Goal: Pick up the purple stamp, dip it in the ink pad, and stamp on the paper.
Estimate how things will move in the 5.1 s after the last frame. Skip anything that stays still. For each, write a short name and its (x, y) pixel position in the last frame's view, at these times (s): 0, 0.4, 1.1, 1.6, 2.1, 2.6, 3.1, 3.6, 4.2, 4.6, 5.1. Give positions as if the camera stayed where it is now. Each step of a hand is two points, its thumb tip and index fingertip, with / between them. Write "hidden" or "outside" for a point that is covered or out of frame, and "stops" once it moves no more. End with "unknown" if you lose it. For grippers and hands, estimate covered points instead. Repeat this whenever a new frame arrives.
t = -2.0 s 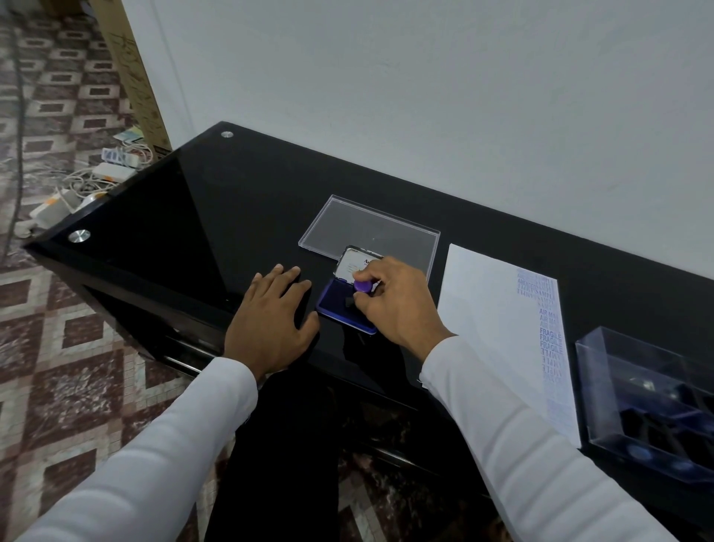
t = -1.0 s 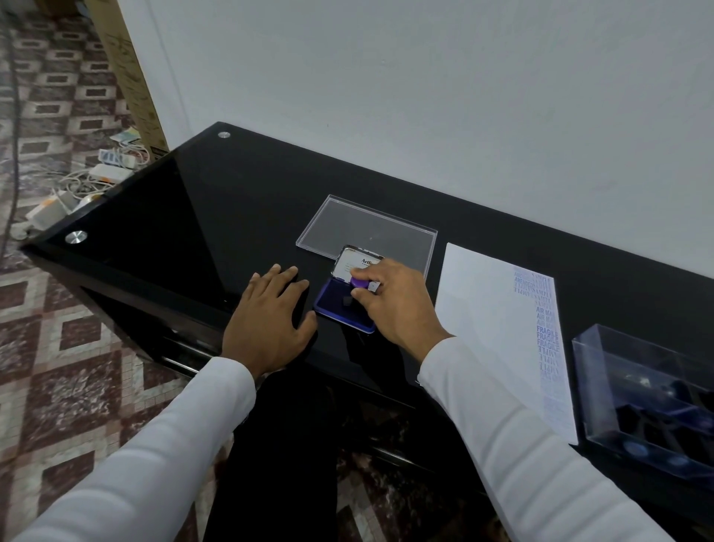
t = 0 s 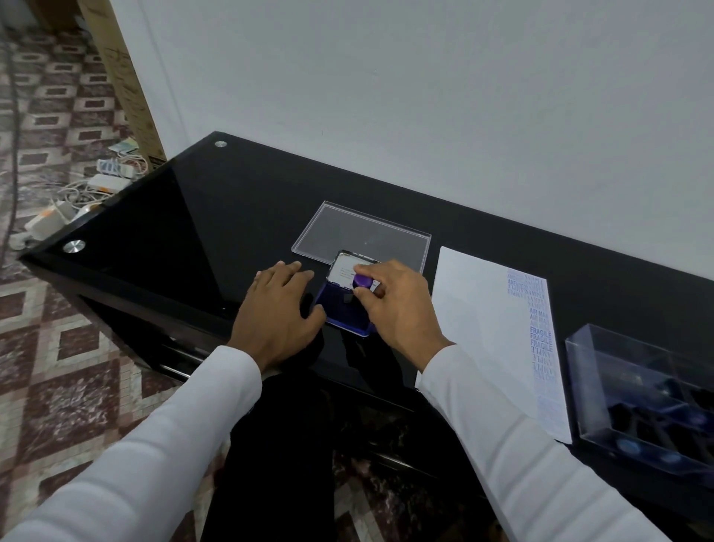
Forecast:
purple-topped rubber stamp: (357, 288) (449, 288) (552, 300) (540, 287) (533, 286) stops
left hand: (321, 304)/(308, 270) (396, 300)/(385, 263) (502, 303)/(491, 269) (500, 290)/(492, 261) (499, 293)/(487, 270) stops
right hand: (358, 287)/(359, 264) (448, 284)/(450, 264) (554, 295)/(558, 280) (540, 280)/(544, 266) (534, 279)/(539, 267) (528, 281)/(532, 269) (527, 281)/(531, 269) (526, 282)/(529, 272) (526, 285)/(531, 275) (527, 280)/(531, 269) (526, 285)/(531, 275)

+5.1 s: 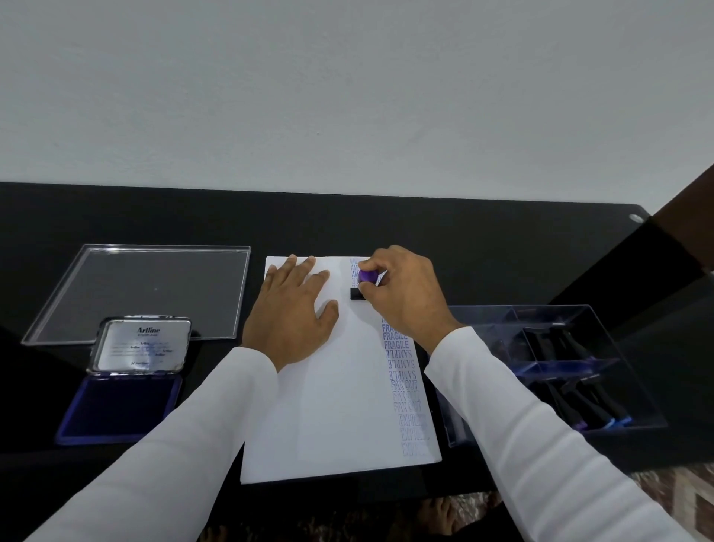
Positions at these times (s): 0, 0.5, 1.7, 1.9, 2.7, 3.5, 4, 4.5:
purple-topped rubber stamp: (366, 284) (365, 283) (365, 283) (365, 283) (365, 283) (410, 268) (406, 274) (405, 275)
right hand: (360, 281)/(364, 266) (362, 274)/(364, 259) (359, 275)/(364, 264) (360, 275)/(364, 262) (360, 276)/(364, 263) (426, 258)/(430, 249) (419, 260)/(424, 253) (419, 266)/(425, 254)

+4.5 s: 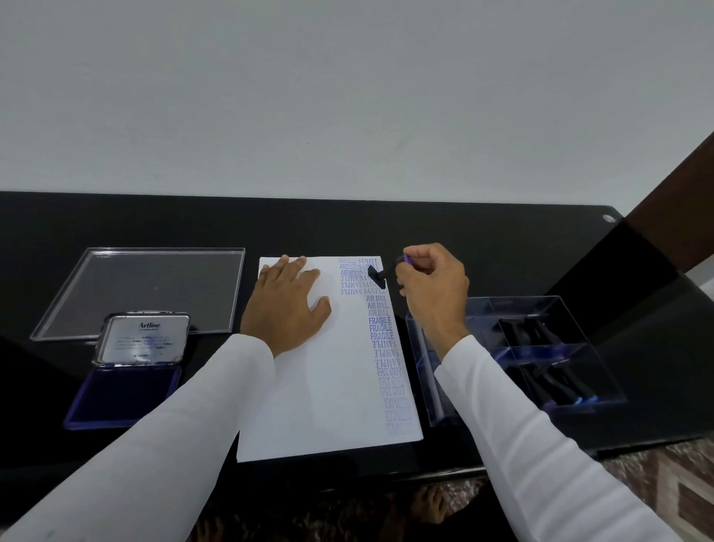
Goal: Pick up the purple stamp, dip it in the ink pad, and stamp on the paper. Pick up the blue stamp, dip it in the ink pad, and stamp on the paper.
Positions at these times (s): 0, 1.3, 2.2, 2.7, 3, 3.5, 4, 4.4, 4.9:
purple-topped rubber stamp: (388, 270) (476, 329) (461, 333) (454, 335) stops
blue-topped rubber stamp: hidden (474, 405) (474, 405) (474, 405) (469, 410) (478, 372) (480, 375) (414, 352) (220, 367)
left hand: (327, 295)/(314, 269) (406, 359)/(395, 334) (405, 359)/(395, 334) (403, 359)/(394, 337) (403, 359)/(394, 335) (407, 358)/(395, 334) (407, 358)/(397, 331) (355, 356)/(341, 325) (149, 402)/(136, 365)
right hand: (401, 262)/(406, 251) (482, 330)/(487, 324) (486, 330)/(481, 338) (480, 385)/(476, 392) (445, 387)/(475, 399) (482, 368)/(474, 355) (477, 364)/(478, 359) (411, 339)/(418, 330) (216, 360)/(216, 354)

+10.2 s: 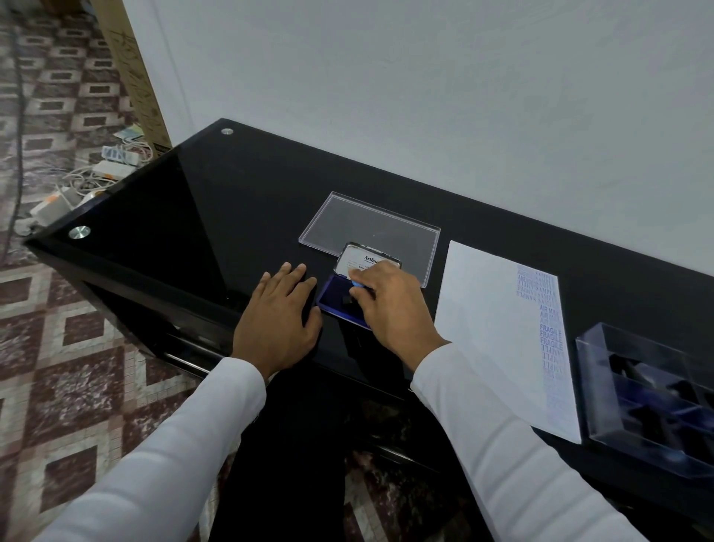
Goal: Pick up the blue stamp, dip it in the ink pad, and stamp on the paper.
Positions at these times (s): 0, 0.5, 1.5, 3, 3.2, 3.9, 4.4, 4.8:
blue-topped rubber stamp: (354, 291) (354, 292) (374, 283) (548, 289) (544, 290) (539, 291) stops
left hand: (318, 305)/(311, 276) (316, 306)/(312, 278) (332, 297)/(326, 264) (503, 290)/(495, 264) stops
right hand: (356, 285)/(352, 272) (356, 288)/(352, 272) (374, 279)/(374, 260) (552, 282)/(552, 272) (548, 282)/(547, 273) (542, 284)/(541, 276) stops

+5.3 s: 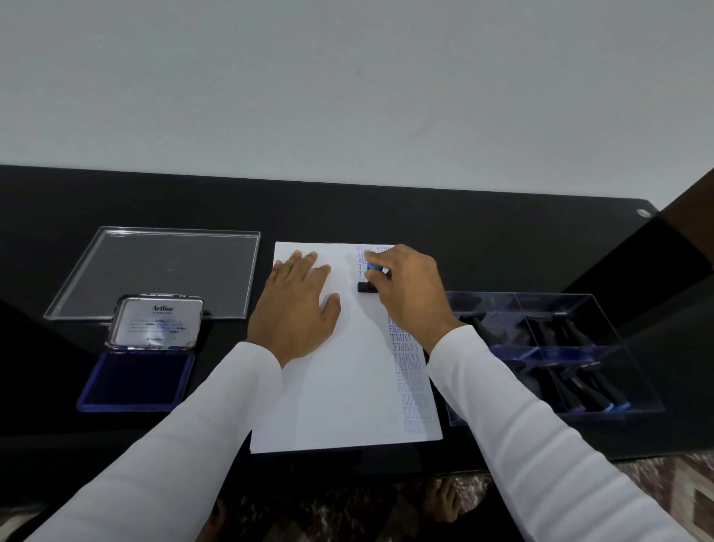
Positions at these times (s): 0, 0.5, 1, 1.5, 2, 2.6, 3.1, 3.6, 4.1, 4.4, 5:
blue-topped rubber stamp: (371, 277) (372, 278) (372, 278) (371, 277) (373, 278) (373, 278) (388, 263) (410, 254) (409, 257) (407, 257) (393, 259)
right hand: (371, 268)/(372, 253) (367, 270)/(370, 257) (370, 270)/(370, 260) (368, 267)/(370, 253) (371, 271)/(370, 260) (370, 271)/(371, 259) (395, 250)/(392, 239) (431, 248)/(427, 235) (427, 249)/(425, 238) (426, 250)/(424, 238) (410, 251)/(407, 238)

